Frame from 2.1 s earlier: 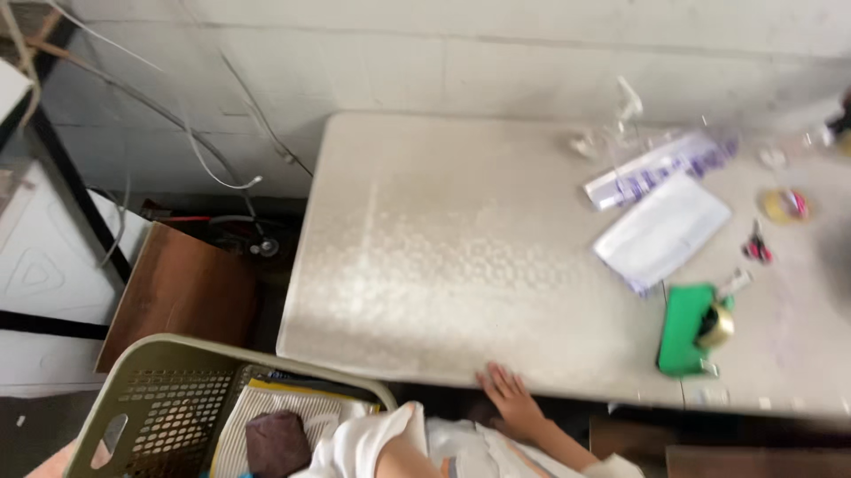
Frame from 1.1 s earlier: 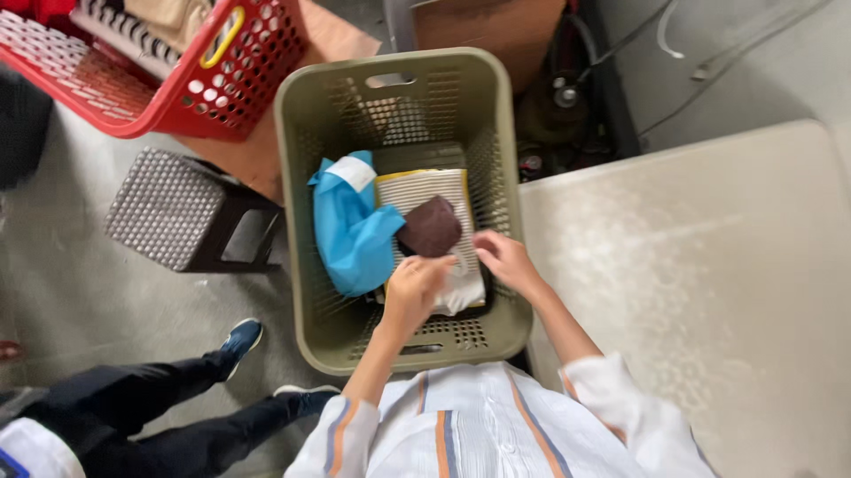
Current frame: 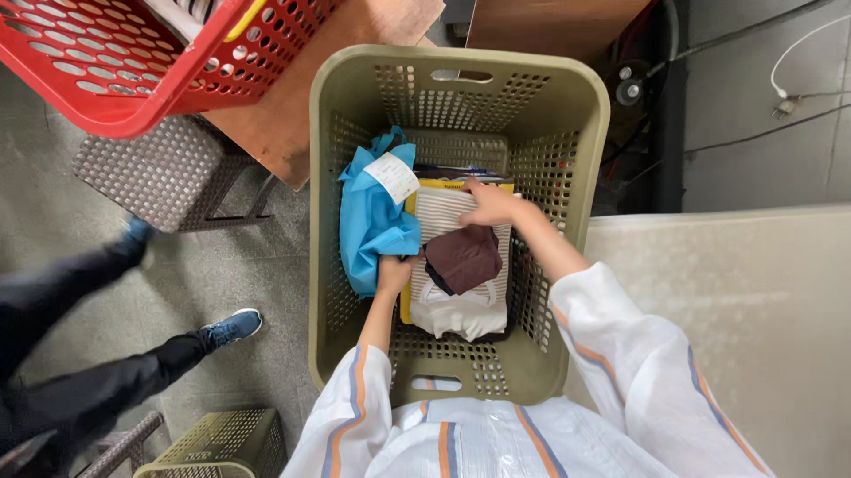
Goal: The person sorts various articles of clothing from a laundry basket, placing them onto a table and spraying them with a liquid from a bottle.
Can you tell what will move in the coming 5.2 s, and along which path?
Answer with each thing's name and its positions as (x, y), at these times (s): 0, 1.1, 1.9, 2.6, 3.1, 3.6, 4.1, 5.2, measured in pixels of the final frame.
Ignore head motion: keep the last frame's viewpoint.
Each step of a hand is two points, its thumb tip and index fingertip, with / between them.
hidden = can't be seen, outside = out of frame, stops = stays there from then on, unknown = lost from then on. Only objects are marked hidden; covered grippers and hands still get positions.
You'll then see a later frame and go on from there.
white striped shirt with small brown garments: (460, 260) (567, 312) (676, 317) outside (847, 283) stops
yellow printed T-shirt: (439, 183) (439, 183) (439, 183) (439, 183) (439, 183) (448, 248) (464, 264) (720, 271)
left hand: (422, 249)/(407, 235) (495, 295)/(493, 274) (749, 247)/(754, 240) (616, 359)/(631, 337) (491, 308)/(481, 284) (421, 254)/(398, 229) (428, 262)/(405, 241) (509, 290)/(491, 262)
right hand: (454, 224)/(463, 193) (613, 359)/(651, 331) (701, 362)/(704, 375) outside (647, 279)/(687, 257) (471, 222)/(469, 175) (493, 245)/(476, 223) (738, 338)/(759, 344)

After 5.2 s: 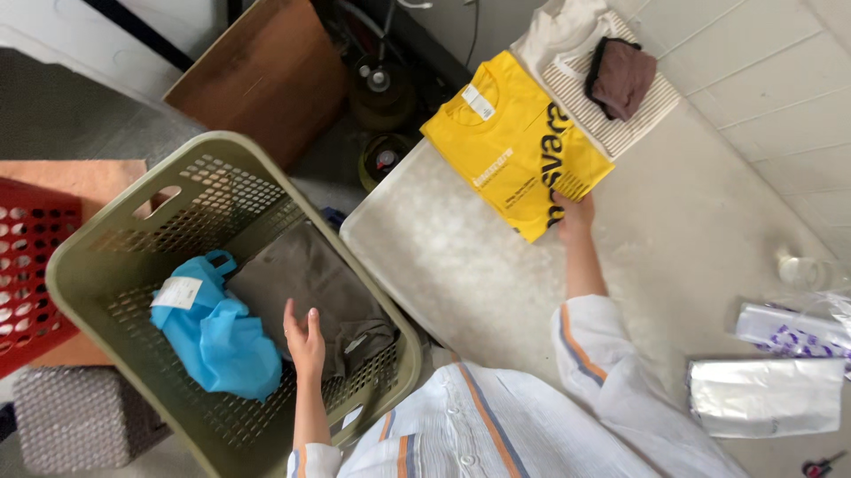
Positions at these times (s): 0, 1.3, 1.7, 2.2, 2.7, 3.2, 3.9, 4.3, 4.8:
gray-brown collared shirt: (312, 292) (313, 314) (259, 322) (399, 193) (440, 235) (426, 221) stops
left hand: (311, 312)/(289, 302) (211, 442)/(218, 455) (218, 445)/(229, 451) (221, 437)/(225, 460) (223, 436)/(219, 455) (220, 440)/(224, 458) (212, 446)/(226, 452) (213, 445)/(226, 452) (218, 440)/(232, 450)
right hand: (549, 188)/(571, 177) (279, 282)/(268, 271) (286, 298)/(265, 287) (451, 243)/(461, 226) (479, 278)/(487, 268) (472, 273)/(518, 260) (288, 277)/(259, 249) (252, 283)/(254, 280) (283, 280)/(270, 275)

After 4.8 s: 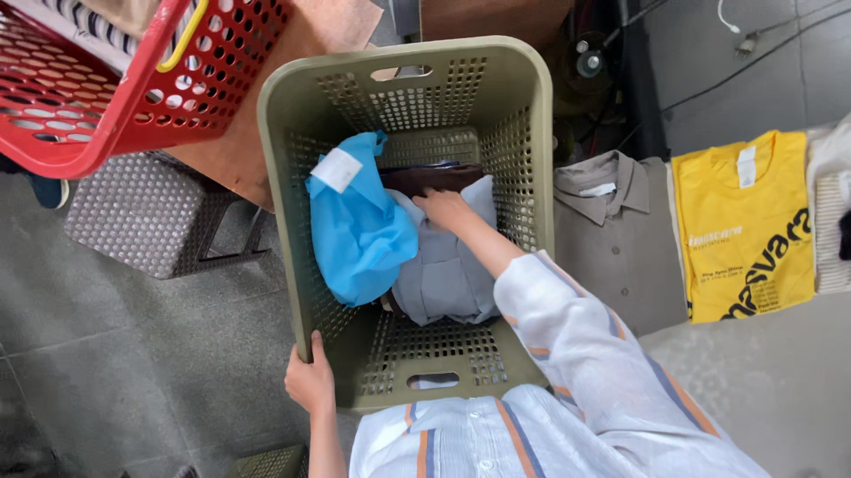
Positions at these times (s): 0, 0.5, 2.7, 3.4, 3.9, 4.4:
light blue-gray folded garment: (445, 255) (528, 283) (849, 357) stops
dark brown folded garment: (432, 179) (432, 179) (432, 179) (432, 179) (435, 249) (431, 257)
bright blue fabric bag: (359, 219) (359, 219) (359, 219) (359, 219) (356, 177) (378, 173)
left hand: (318, 334)/(318, 347) (310, 326)/(299, 339) (301, 352)/(281, 359) (335, 345)/(323, 328) (382, 198)/(363, 190) (387, 217)/(367, 181)
right hand: (433, 214)/(420, 200) (589, 338)/(585, 302) (656, 383)/(696, 366) (459, 214)/(455, 177) (460, 198)/(446, 176) (437, 235)/(441, 194)

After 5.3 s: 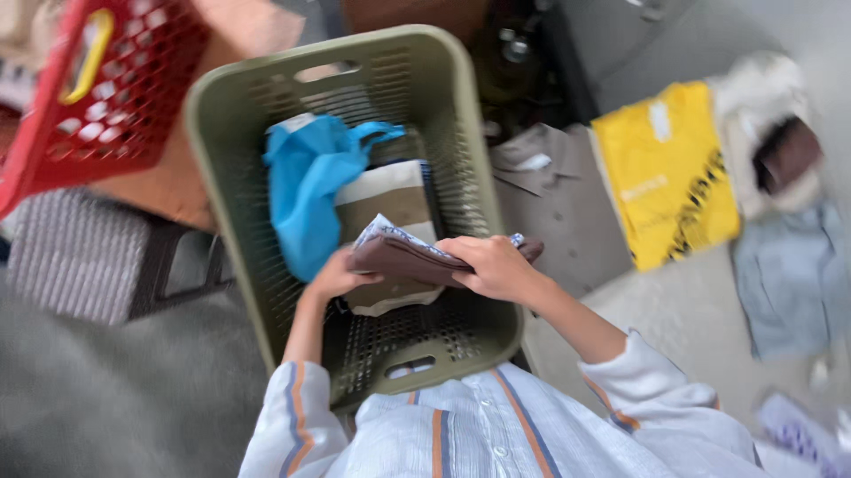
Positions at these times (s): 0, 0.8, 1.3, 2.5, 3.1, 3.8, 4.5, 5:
dark brown folded garment: (432, 259) (634, 371) (681, 344) (708, 332) (656, 370) (614, 366) (610, 339) (610, 339)
reindeer patterned T-shirt: (406, 236) (563, 306) (656, 259) (699, 249) (702, 311) stops
tan and cream striped sweater: (388, 219) (388, 219) (388, 219) (388, 219) (388, 219) (388, 219) (388, 219) (386, 253)
left hand: (383, 279)/(379, 256) (656, 299)/(662, 288) (646, 322)/(658, 286) (667, 283)/(658, 262) (605, 303)/(602, 299) (588, 356)/(580, 321) (288, 343)/(274, 347) (285, 344)/(274, 345)
right hand: (454, 274)/(438, 248) (684, 430)/(687, 429) (718, 384)/(726, 391) (771, 381)/(772, 380) (717, 444)/(713, 441) (611, 413)/(611, 418) (475, 264)/(479, 263) (372, 210)/(370, 181)

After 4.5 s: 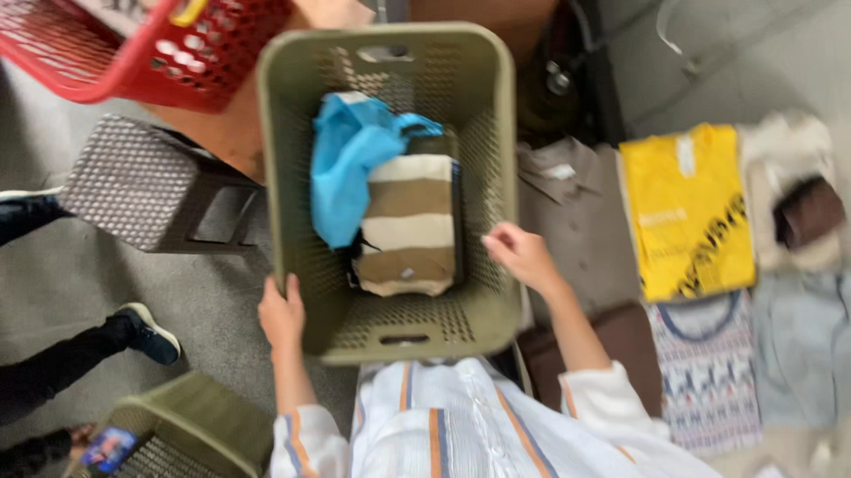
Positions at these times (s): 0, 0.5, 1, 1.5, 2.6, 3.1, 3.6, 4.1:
tan and cream striped sweater: (406, 226) (403, 230) (402, 236) (415, 236) outside outside outside outside
left hand: (295, 277)/(281, 279) (293, 276)/(281, 277) (290, 275)/(277, 274) (332, 265)/(293, 240) outside/(610, 468) outside/(624, 467) outside outside
right hand: (486, 239)/(490, 242) (401, 187)/(407, 161) (399, 198)/(411, 187) (433, 257)/(444, 241) outside outside outside outside

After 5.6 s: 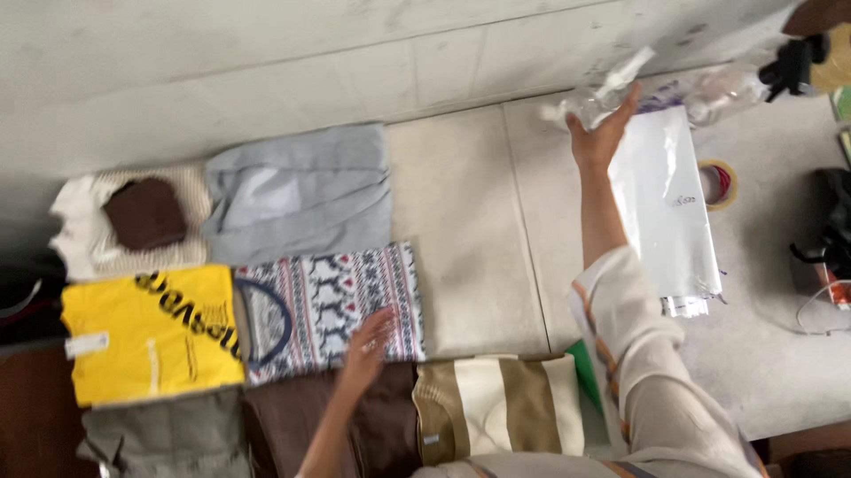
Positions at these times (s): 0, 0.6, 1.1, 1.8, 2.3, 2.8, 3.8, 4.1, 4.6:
cream T-shirt with green drawing: outside outside outside outside outside (280, 430) (499, 315) (491, 307) outside
clear spray bottle: (594, 102) hidden hidden hidden hidden (571, 134) (571, 134) (571, 134) hidden
left hand: (386, 337)/(389, 314) outside outside outside outside outside outside outside outside
right hand: (570, 116)/(638, 86) outside outside outside outside (354, 417)/(366, 380) (471, 320)/(485, 274) (465, 306)/(478, 276) outside

